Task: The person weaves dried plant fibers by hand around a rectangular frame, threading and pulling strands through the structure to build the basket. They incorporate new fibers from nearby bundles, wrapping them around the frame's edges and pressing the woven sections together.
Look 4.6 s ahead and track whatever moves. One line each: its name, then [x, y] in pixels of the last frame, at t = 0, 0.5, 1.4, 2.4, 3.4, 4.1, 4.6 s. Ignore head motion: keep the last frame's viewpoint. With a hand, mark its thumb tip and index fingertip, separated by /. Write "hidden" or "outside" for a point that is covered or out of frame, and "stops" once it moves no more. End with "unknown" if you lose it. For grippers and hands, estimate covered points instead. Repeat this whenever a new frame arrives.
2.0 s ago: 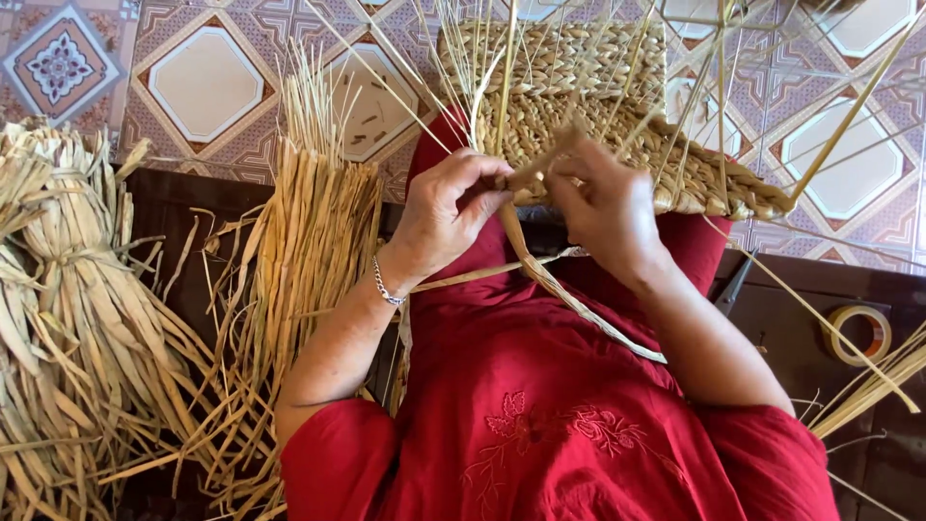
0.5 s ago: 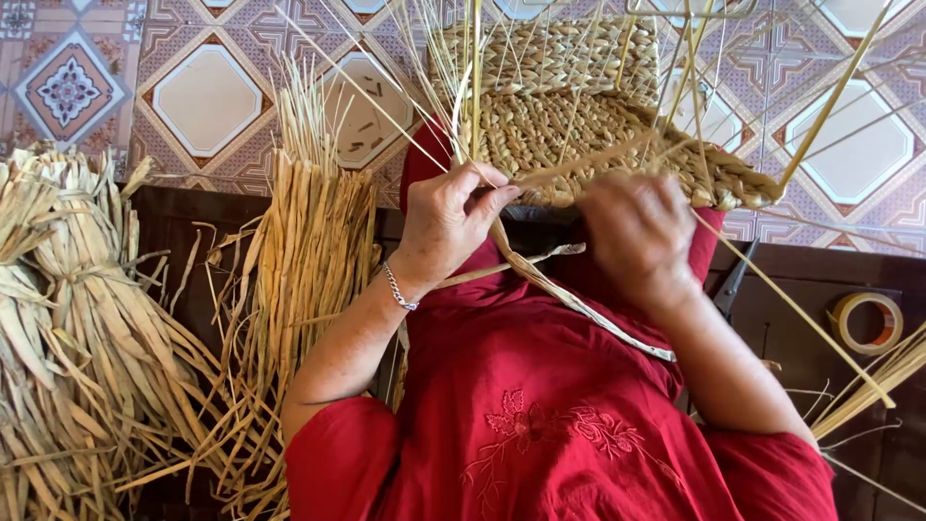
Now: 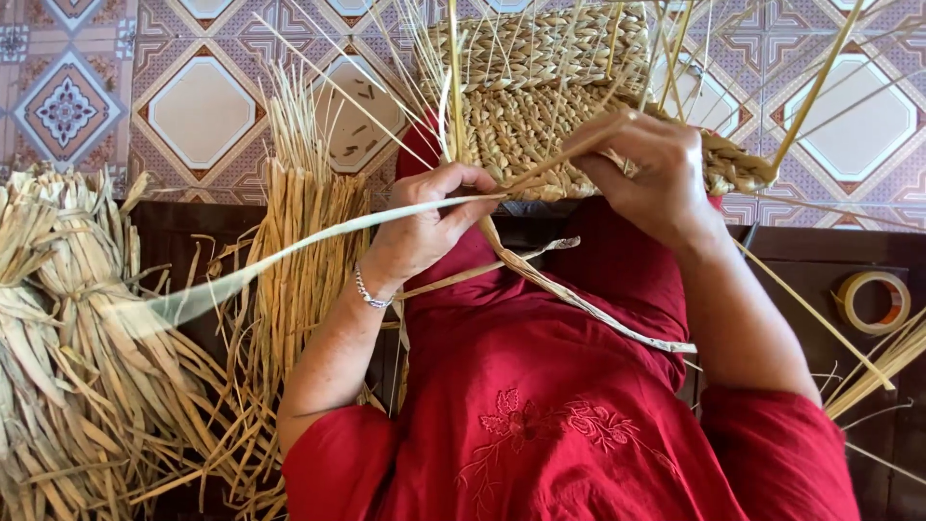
partly woven rectangular basket: [572, 113] [568, 117] [576, 109] [529, 99] [578, 100] [598, 105] [605, 102]
pale twisted fiber strand: [564, 294] [577, 303] [558, 291] [505, 257] [492, 243] [539, 283] [579, 291]
left hand: [495, 204]/[488, 187] [487, 203]/[488, 187] [486, 209]/[493, 194] [471, 231]/[455, 240] [490, 200]/[490, 189] [499, 179]/[488, 184] [482, 155]/[473, 162]
right hand: [575, 153]/[573, 148] [591, 132]/[577, 119] [544, 206]/[542, 176] [495, 210]/[505, 186] [506, 218]/[517, 209] [536, 258]/[535, 257] [602, 220]/[600, 207]

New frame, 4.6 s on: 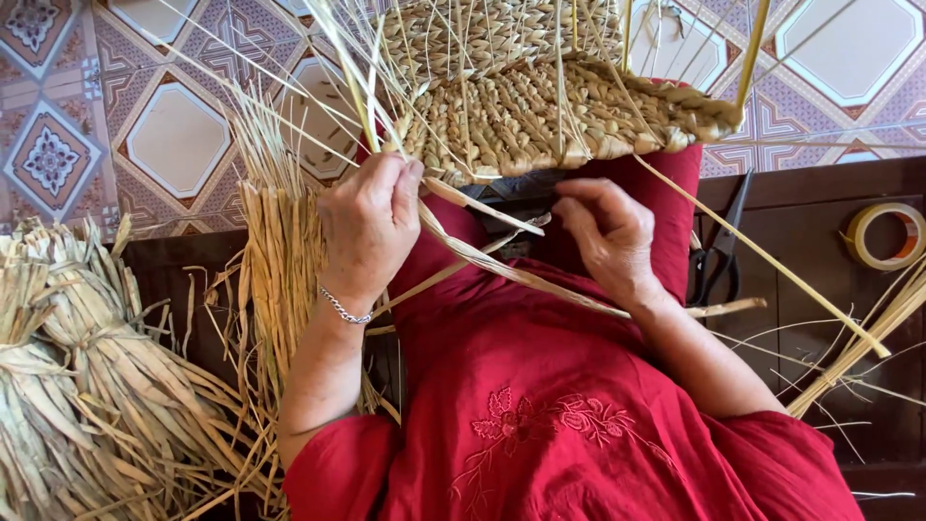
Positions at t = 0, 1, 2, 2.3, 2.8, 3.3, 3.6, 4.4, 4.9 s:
partly woven rectangular basket: [535, 87] [537, 78] [518, 77] [499, 90] [513, 102] [480, 131] [454, 112] [467, 118] [481, 104]
long tan dried fiber strand: [430, 282] [430, 282] [430, 282] [430, 282] [430, 282] [376, 316] [324, 261] [394, 270] [474, 266]
pale twisted fiber strand: [543, 285] [534, 280] [533, 281] [515, 277] [506, 276] [506, 276] [506, 276] [448, 238] [485, 282]
left hand: [418, 161]/[412, 170] [411, 155]/[407, 164] [417, 161]/[410, 161] [422, 166]/[418, 159] [432, 137]/[420, 136] [445, 290]/[430, 288] [323, 286]/[318, 292] [381, 322]/[388, 296] [441, 309]/[464, 286]
right hand: [561, 205]/[557, 193] [560, 192]/[558, 181] [593, 91]/[590, 82] [489, 214]/[485, 196] [470, 192]/[437, 168] [485, 196]/[451, 187] [485, 192]/[451, 175] [449, 262]/[428, 225] [486, 256]/[449, 218]

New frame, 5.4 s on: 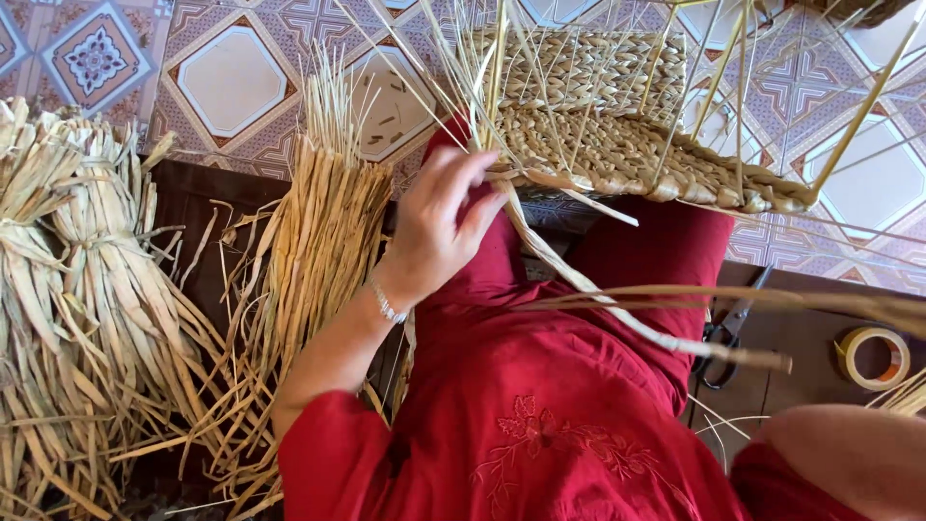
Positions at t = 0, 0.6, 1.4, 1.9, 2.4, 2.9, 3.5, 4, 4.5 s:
partly woven rectangular basket: [615, 119] [618, 122] [623, 122] [629, 121] [633, 120] [623, 121] [637, 125] stops
long tan dried fiber strand: [752, 295] [695, 253] [681, 230] [730, 248] [703, 293] [739, 207] [711, 95] [562, 54] [666, 94]
pale twisted fiber strand: [593, 294] [593, 294] [651, 314] [617, 246] [679, 275] [618, 321] [640, 320] [634, 312] [626, 317]
left hand: [507, 196]/[497, 164] [527, 210]/[518, 215] [531, 166]/[527, 127] [521, 226]/[550, 181] [554, 195]/[551, 182] [566, 174]/[545, 179] [556, 174]/[537, 162] [545, 179]/[531, 144] [557, 183]/[556, 170]
right hand: [631, 298]/[621, 282] [556, 204]/[559, 189] [542, 260]/[557, 247] [625, 247]/[618, 230] [896, 373]/[743, 357] [661, 341]/[633, 316] [579, 201]/[588, 196] [585, 174]/[570, 147] [578, 230]/[583, 212]

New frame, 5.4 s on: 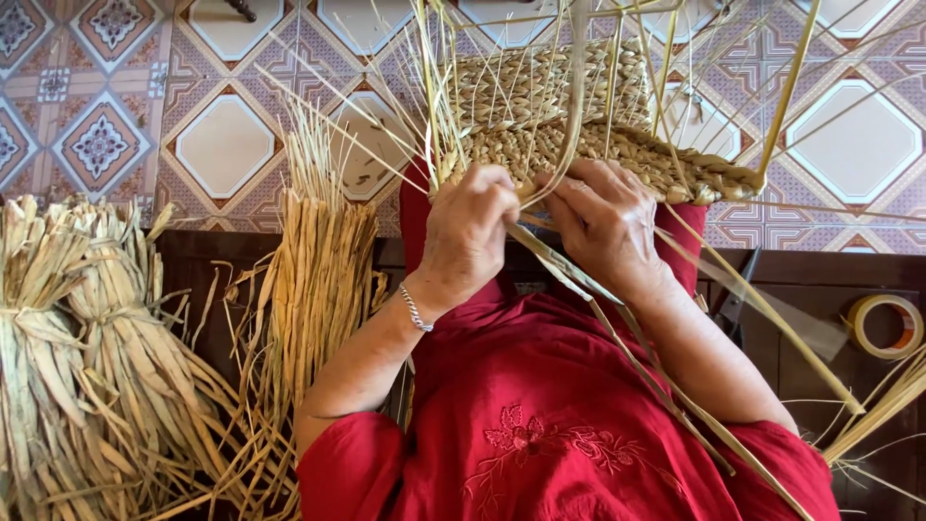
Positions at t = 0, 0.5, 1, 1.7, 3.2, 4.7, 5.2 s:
long tan dried fiber strand: [576, 87] [623, 99] [734, 179] [721, 285] [765, 247] [705, 413] [691, 342]
left hand: [507, 203]/[508, 209] [423, 176]/[436, 162] [517, 187]/[519, 178] [528, 190]/[532, 181] [515, 174]/[522, 182] [556, 195]/[568, 189] [541, 221]/[562, 197]
right hand: [546, 194]/[543, 173] [571, 187]/[560, 151] [568, 225]/[552, 218] [546, 289]/[556, 239] [576, 195]/[589, 183] [554, 293]/[577, 259] [604, 258]/[592, 266]

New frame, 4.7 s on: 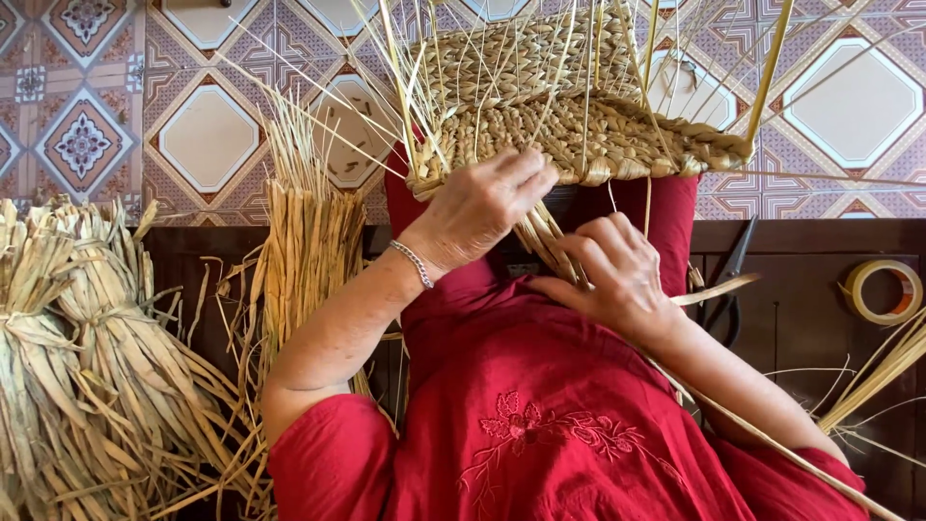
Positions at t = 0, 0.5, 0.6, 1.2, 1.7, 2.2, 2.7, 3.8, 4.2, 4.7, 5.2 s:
long tan dried fiber strand: [694, 394] [678, 322] [681, 331] [680, 322] [789, 140] [614, 42] [682, 141] [720, 170] [735, 166] [735, 166] [737, 175]
left hand: [535, 177]/[547, 169] [521, 205]/[540, 180] [520, 205]/[538, 180] [532, 200]/[527, 183] [543, 165]/[538, 140] [533, 146]/[523, 139] [545, 175]/[540, 171] [535, 166]/[540, 160] [530, 203]/[536, 149] [526, 176]/[563, 152] [521, 191]/[553, 164]
right hand: [539, 278]/[560, 243] [587, 241]/[575, 250] [593, 251]/[571, 245] [603, 231]/[593, 200] [601, 176]/[595, 159] [582, 156]/[583, 136] [542, 254]/[558, 233] [579, 125]/[576, 74] [574, 147]/[563, 129] [617, 175]/[602, 127] [621, 197]/[609, 178]

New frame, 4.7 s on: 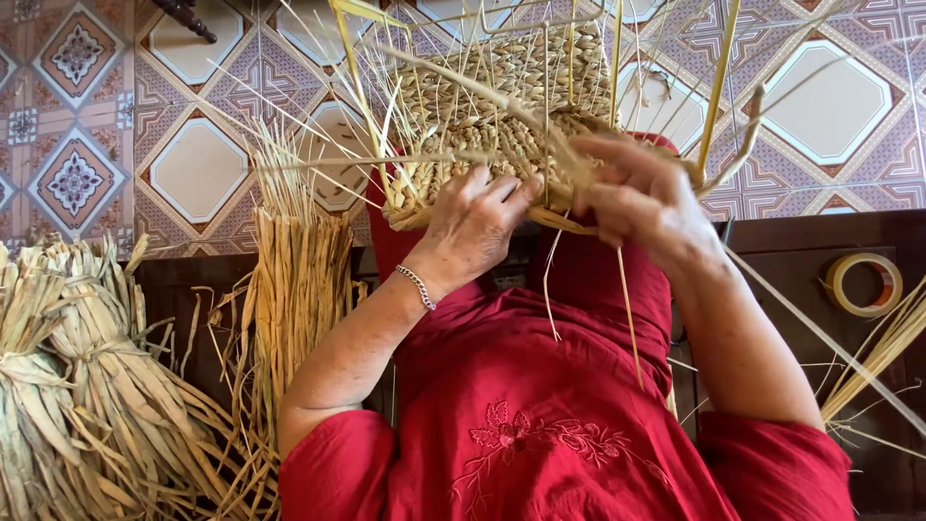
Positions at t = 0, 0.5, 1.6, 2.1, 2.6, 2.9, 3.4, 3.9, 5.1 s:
partly woven rectangular basket: [518, 123] [524, 128] [530, 127] [534, 122] [532, 123] [531, 121] [537, 122] [532, 125] [491, 141]
long tan dried fiber strand: [709, 181] [712, 190] [699, 202] [712, 257] [599, 385] [595, 383] [599, 384] [589, 389] [570, 357]
left hand: [511, 195]/[545, 171] [508, 209]/[537, 183] [528, 208]/[546, 188] [537, 215]/[550, 201] [553, 202]/[568, 191] [554, 227]/[555, 206] [562, 240]/[568, 206] [583, 205]/[566, 197] [294, 249]/[293, 249]
right hand: [597, 193]/[581, 148] [603, 214]/[591, 195] [721, 232]/[698, 227] [802, 286]/[777, 278] [655, 382]/[640, 389] [582, 273]/[581, 262] [589, 299]/[571, 285] [604, 198]/[620, 184] [597, 217]/[577, 209]

